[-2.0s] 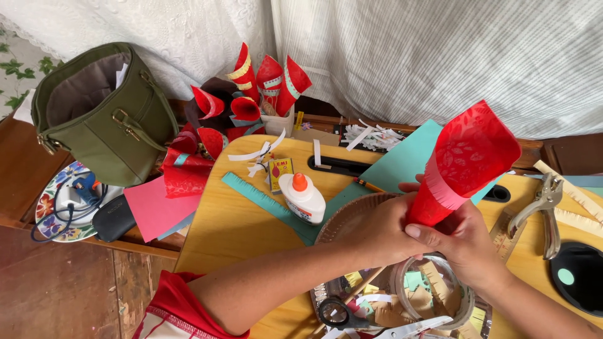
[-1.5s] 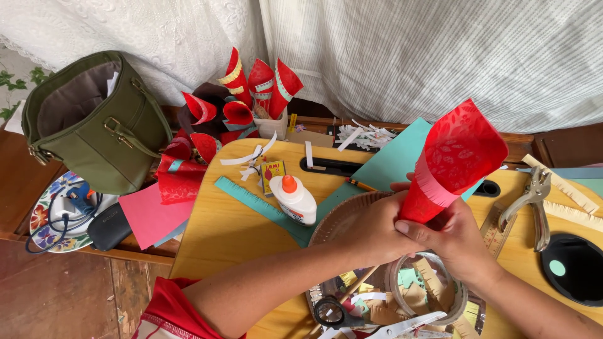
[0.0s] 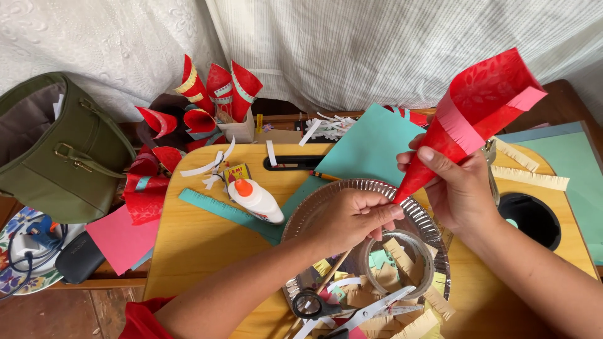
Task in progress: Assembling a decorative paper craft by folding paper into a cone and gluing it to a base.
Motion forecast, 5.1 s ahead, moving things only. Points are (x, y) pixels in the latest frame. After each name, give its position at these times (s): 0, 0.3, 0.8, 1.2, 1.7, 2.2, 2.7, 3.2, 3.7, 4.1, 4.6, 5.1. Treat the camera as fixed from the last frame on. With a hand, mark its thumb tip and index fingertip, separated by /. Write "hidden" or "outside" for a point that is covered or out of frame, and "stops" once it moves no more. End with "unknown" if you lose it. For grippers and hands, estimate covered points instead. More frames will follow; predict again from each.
red paper cone with pink fringe: (469, 118) (469, 123) (525, 93) (491, 142) (457, 154) (458, 151) (464, 152) (521, 151) (474, 144) (456, 151) (452, 154) (450, 154)
clear tape roll: (397, 265) (397, 265) (397, 265) (399, 264) (393, 248) (392, 239) stops
left hand: (400, 212)/(398, 224) (400, 223)/(401, 217) (399, 233)/(398, 218) (389, 233)/(390, 236) (385, 218)/(387, 219) (387, 213)/(395, 208) (374, 182)/(387, 176) (373, 186)/(379, 188) (370, 191)/(363, 202) (354, 209)/(354, 218) stops
right hand: (423, 151)/(428, 128) (432, 141)/(434, 133) (476, 122)/(485, 94) (450, 177)/(455, 165) (423, 192)/(426, 184) (422, 193)/(426, 183) (430, 188)/(431, 185) (499, 157)/(496, 157) (446, 185)/(435, 183) (430, 194)/(424, 190) (427, 197)/(423, 191) (423, 199)/(425, 190)

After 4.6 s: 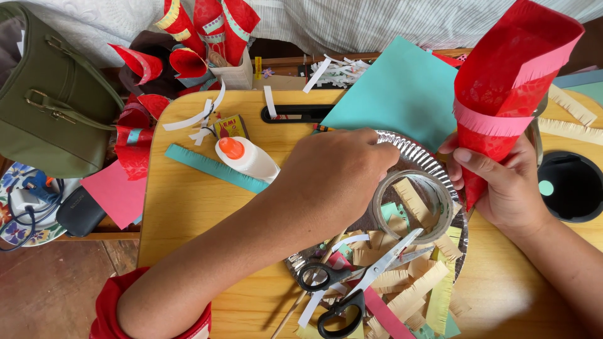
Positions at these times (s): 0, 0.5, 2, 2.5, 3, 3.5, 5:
red paper cone with pink fringe: (499, 99) (495, 100) (491, 102) (491, 100) (490, 100) (491, 101) (487, 105)
left hand: (364, 170)/(368, 179) (366, 171)/(367, 178) (383, 186)/(389, 190) (396, 214)/(398, 198) (389, 211)/(397, 201) (377, 186)/(392, 192) (370, 205)/(376, 215)
right hand: (458, 154)/(454, 146) (453, 156)/(456, 145) (449, 159)/(452, 145) stops

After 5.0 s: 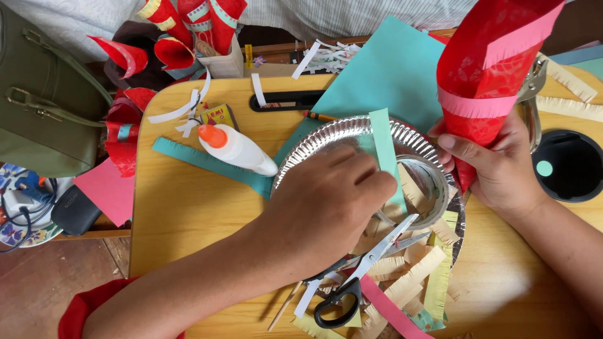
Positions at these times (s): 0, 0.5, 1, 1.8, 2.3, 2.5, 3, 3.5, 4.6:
red paper cone with pink fringe: (482, 83) (481, 84) (482, 82) (481, 87) (480, 88) (480, 89) (477, 88) (478, 89) (520, 83)
clear tape roll: (413, 192) (413, 192) (413, 192) (413, 192) (413, 192) (413, 192) (413, 192) (413, 192) (403, 151)
black-handled scissors: (353, 273) (359, 273) (349, 259) (292, 205) (286, 211) stops
long pink paper strip: (391, 309) (391, 309) (391, 309) (391, 309) (394, 309) (398, 311) (443, 276) (423, 246) (418, 241)
left hand: (362, 191)/(368, 200) (383, 260)/(379, 247) (361, 244)/(375, 225) (302, 192)/(312, 177) (374, 298)/(369, 274) (379, 298)/(372, 277) (390, 240)/(378, 243) (360, 219)/(372, 222) (356, 168)/(361, 183)
right hand: (441, 140)/(445, 129) (440, 140)/(445, 129) (440, 139)/(446, 127) (441, 138)/(443, 127) (440, 137)/(445, 127) (440, 138)/(443, 128) (439, 137)/(446, 127) (439, 137)/(441, 130) (472, 126)/(480, 121)

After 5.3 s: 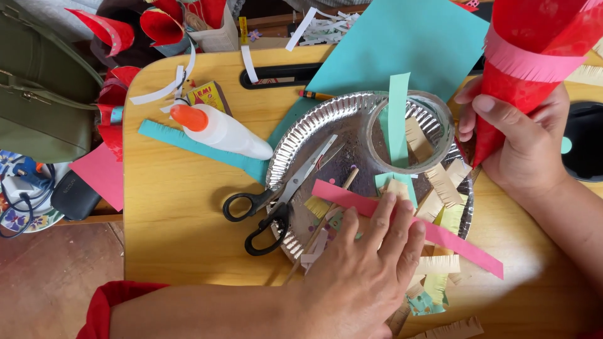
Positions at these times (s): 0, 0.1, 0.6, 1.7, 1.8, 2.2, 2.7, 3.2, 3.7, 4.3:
red paper cone with pink fringe: (529, 52) (528, 51) (526, 48) (525, 49) (526, 49) (528, 46) (527, 48) (532, 44) (593, 46) (574, 49)
long pink paper strip: (415, 226) (413, 224) (413, 220) (408, 193) (410, 194) (418, 182) (418, 169) (441, 110) (368, 85) (370, 83)
bunch of fringed paper strips: (415, 250) (417, 246) (399, 238) (389, 224) (391, 225) (424, 226) (434, 211) (458, 186) (411, 154) (404, 158)
curved white paper strips: (336, 214) (336, 214) (336, 214) (313, 207) (314, 208) (277, 210) (269, 210) hidden hidden hidden
left hand: (398, 303)/(420, 224) (406, 276)/(416, 226) (432, 270)/(434, 241) (412, 237)/(422, 224) (412, 235)/(421, 224) (417, 218)/(426, 198) (406, 212)/(448, 186) (431, 192)/(450, 148) (440, 162)/(432, 153) (403, 167)/(446, 150)
right hand: (477, 99)/(472, 98) (478, 99)/(470, 98) (474, 100)/(465, 97) (474, 99)/(470, 98) (473, 100)/(465, 98) (473, 99)/(468, 101) (472, 100)/(463, 101) (467, 111)/(479, 95) (527, 82)/(523, 86) (509, 87)/(513, 81)

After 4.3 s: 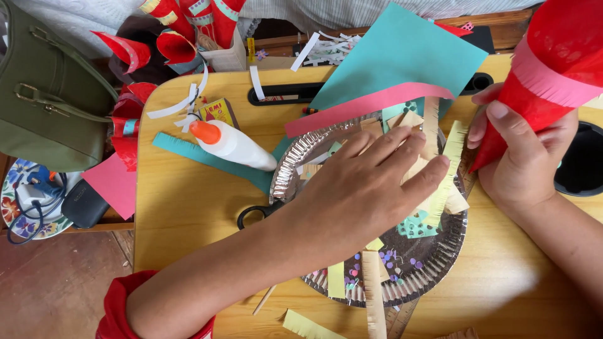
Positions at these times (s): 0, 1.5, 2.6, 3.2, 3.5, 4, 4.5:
red paper cone with pink fringe: (551, 73) (534, 71) (526, 73) (518, 74) (520, 74) (505, 93) (503, 95)
short white paper strip: hidden hidden hidden (197, 26) (260, 85) (258, 94) (258, 94)
left hand: (397, 178)/(435, 162) (380, 141)/(402, 130) (328, 212)/(334, 224) (179, 32)/(189, 30) (241, 78)/(252, 78) (180, 103)/(180, 116) (275, 211)/(290, 218)
right hand: (495, 106)/(499, 100) (484, 105)/(489, 107) (484, 102)/(493, 98) (485, 107)/(474, 105) (486, 104)/(474, 105) (485, 107)/(470, 102) (483, 107)/(468, 103)

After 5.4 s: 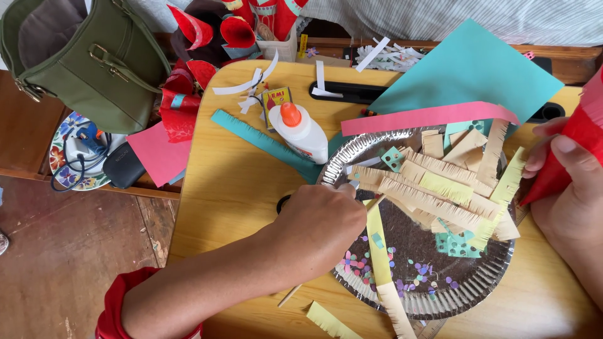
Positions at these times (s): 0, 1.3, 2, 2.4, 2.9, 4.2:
red paper cone with pink fringe: (579, 132) outside (588, 127) (596, 120) outside (567, 144)
wooden skewer: (330, 251) (367, 276) stops
left hand: (325, 221)/(331, 236) (335, 65)/(353, 57) (339, 208)/(354, 215) (343, 202)/(365, 195) (349, 202)/(382, 192) (380, 291)/(371, 279)
right hand: (561, 145)/(539, 139) (558, 139)/(563, 133) (559, 144)/(541, 138) (560, 146)/(542, 141) (555, 141)/(553, 138) (552, 142)/(533, 141)

